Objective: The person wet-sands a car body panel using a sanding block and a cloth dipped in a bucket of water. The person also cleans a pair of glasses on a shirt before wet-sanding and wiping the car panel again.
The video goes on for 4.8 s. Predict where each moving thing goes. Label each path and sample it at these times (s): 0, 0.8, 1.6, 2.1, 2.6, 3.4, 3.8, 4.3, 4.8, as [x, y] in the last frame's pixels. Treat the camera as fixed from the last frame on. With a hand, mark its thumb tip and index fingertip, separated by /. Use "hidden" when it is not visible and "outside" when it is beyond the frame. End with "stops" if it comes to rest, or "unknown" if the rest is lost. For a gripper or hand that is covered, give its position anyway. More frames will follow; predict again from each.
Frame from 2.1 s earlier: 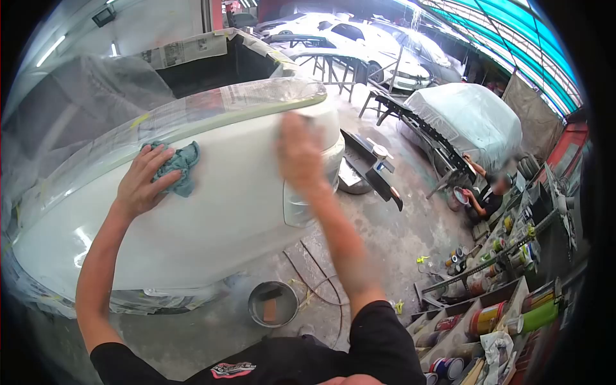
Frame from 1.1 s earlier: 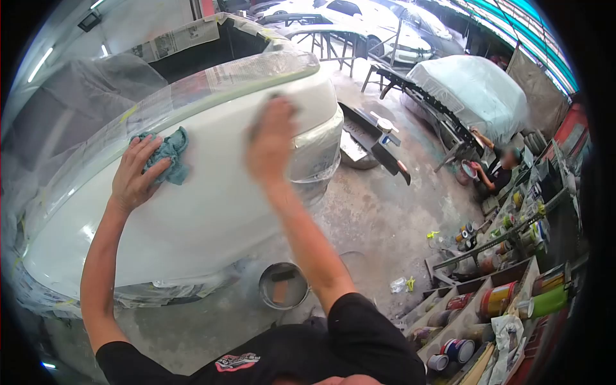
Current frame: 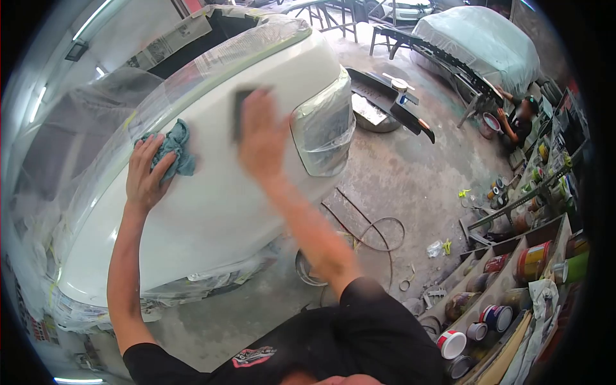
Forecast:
teal cloth: [174, 150] [173, 150] [173, 151] [172, 152] [181, 152] [294, 54] [242, 78] [179, 120] [155, 142]
dark sanding block: [246, 111] [282, 76] [303, 77] [275, 107] [263, 163] [370, 181] [360, 178] [336, 64] [281, 74]
left hand: [168, 168]/[172, 152] [169, 168]/[173, 153] [169, 166]/[172, 153] [169, 167]/[171, 154] [196, 170]/[173, 141] [297, 66]/[304, 50] [323, 32]/[322, 31] [192, 137]/[197, 118] [170, 144]/[161, 132]
right hand: [247, 128]/[252, 97] [260, 98]/[281, 67] [276, 85]/[317, 76] [255, 125]/[292, 98] [256, 182]/[272, 149] [375, 188]/[372, 184] [365, 180]/[362, 189] [325, 88]/[342, 58] [270, 95]/[293, 61]

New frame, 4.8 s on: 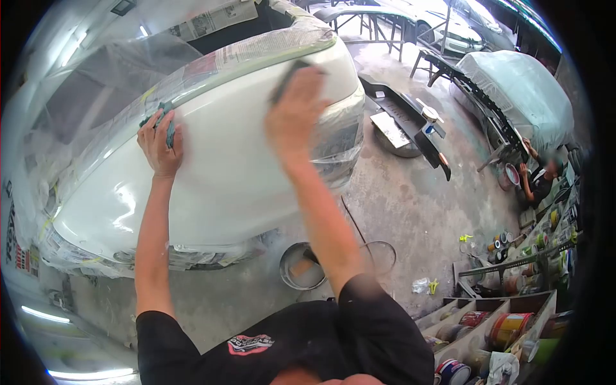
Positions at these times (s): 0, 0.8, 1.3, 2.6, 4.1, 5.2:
teal cloth: [165, 120] [167, 124] [168, 122] [168, 121] [264, 91] [250, 101]
dark sanding block: [292, 81] [293, 107] [355, 58] [358, 50] [413, 150] [380, 60]
left hand: [178, 125]/[171, 113] [179, 124]/[172, 112] [180, 125]/[172, 112] [180, 125]/[165, 111] [269, 99]/[272, 77] [260, 103]/[251, 84]
right hand: [278, 99]/[305, 71] [272, 121]/[308, 101] [354, 64]/[355, 59] [367, 63]/[358, 53] [422, 149]/[409, 166] [381, 73]/[383, 53]

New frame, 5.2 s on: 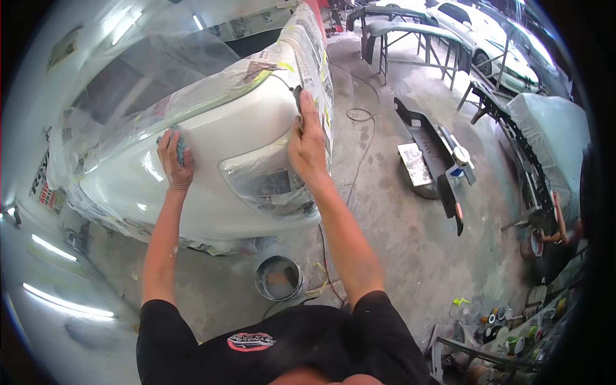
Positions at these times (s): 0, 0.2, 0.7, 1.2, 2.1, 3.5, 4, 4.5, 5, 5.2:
teal cloth: [178, 146] [173, 147] [171, 148] [171, 150] [153, 138] [178, 130] stops
dark sanding block: [298, 104] [268, 118] [263, 101] [292, 107] [178, 140] [271, 103] [264, 99] [290, 107] [276, 115] [280, 114]
left hand: [189, 147]/[179, 133] [183, 148]/[168, 137] [181, 152]/[167, 140] [182, 150]/[167, 138] [159, 138]/[155, 132] [186, 129]/[180, 116] [188, 129]/[181, 115] stops
right hand: [298, 120]/[304, 93] [271, 143]/[268, 108] [258, 109]/[265, 80] [285, 112]/[294, 97] [171, 164]/[166, 141] [253, 112]/[280, 93] [251, 109]/[274, 87] [276, 109]/[292, 106] [260, 122]/[289, 111] [270, 119]/[292, 108]

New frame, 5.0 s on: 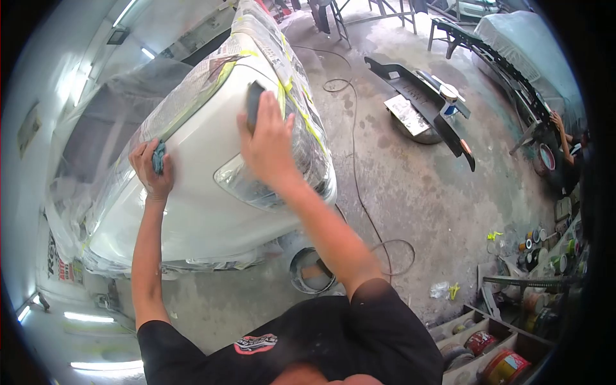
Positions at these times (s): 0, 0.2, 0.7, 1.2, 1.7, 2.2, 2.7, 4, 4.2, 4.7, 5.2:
teal cloth: [159, 157] [158, 157] [159, 155] [122, 207] [111, 223] [111, 223] [112, 221] [107, 230] [108, 230] stops
dark sanding block: [255, 103] [259, 101] [186, 159] [154, 207] [144, 181] [175, 148] [139, 191] [122, 206] [120, 210] [125, 207] [132, 198]
left hand: [168, 151]/[156, 139] [170, 149]/[157, 139] [163, 156]/[156, 148] [121, 210]/[120, 200] [113, 217]/[105, 216] [112, 218]/[104, 217] [113, 217]/[106, 216] [108, 225]/[101, 226] [109, 224]/[102, 225] [111, 223]/[105, 223] [111, 223]/[106, 221]
right hand: [241, 117]/[268, 95] [250, 110]/[270, 91] [187, 166]/[176, 139] [149, 203]/[136, 186] [151, 191]/[140, 175] [178, 160]/[173, 139] [148, 202]/[136, 185] [127, 217]/[119, 200] [126, 220]/[118, 205] [131, 214]/[121, 201] [135, 208]/[129, 191]

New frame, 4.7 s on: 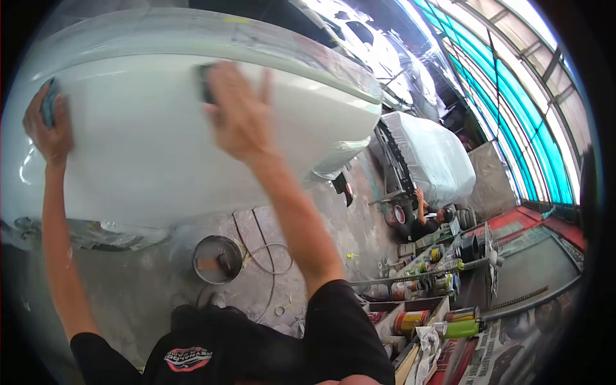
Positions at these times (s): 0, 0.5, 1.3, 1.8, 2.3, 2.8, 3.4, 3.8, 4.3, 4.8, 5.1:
teal cloth: [48, 104] [45, 103] [68, 41] [135, 45] hidden hidden hidden hidden hidden hidden hidden
dark sanding block: [211, 84] [279, 95] [48, 107] [83, 91] [67, 89] [49, 96] [101, 76] [50, 104] [114, 87] [276, 86] [92, 87]
left hand: [56, 96]/[47, 87] [51, 96]/[44, 85] [74, 48]/[76, 29] [114, 51]/[129, 32] unknown
right hand: [210, 104]/[216, 70] [270, 109]/[282, 82] [51, 114]/[59, 83] [86, 108]/[85, 75] [68, 110]/[74, 81] [51, 115]/[53, 87] [95, 94]/[106, 65] [46, 131]/[53, 88] [100, 113]/[117, 64] [254, 99]/[280, 77] [82, 109]/[93, 72]

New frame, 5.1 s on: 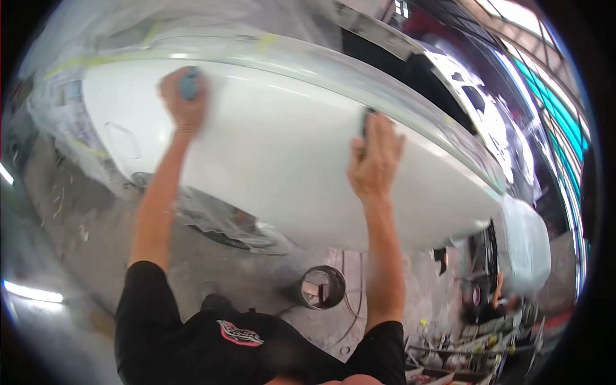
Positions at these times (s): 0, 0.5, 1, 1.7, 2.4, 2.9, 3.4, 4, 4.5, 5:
teal cloth: [189, 85] [159, 119] [157, 120] [157, 121] [158, 120] [158, 120] [157, 119] [137, 160] [104, 208] [103, 225]
dark sanding block: [370, 127] [239, 86] [204, 78] [309, 94] [423, 148] hidden hidden [158, 80] [144, 76] [131, 78]
left hand: [199, 78]/[188, 68] [169, 112]/[155, 105] stops
right hand: [353, 138]/[372, 116] [236, 103]/[239, 75] [200, 92]/[206, 71] [297, 107]/[308, 87] [416, 150]/[431, 137] unknown

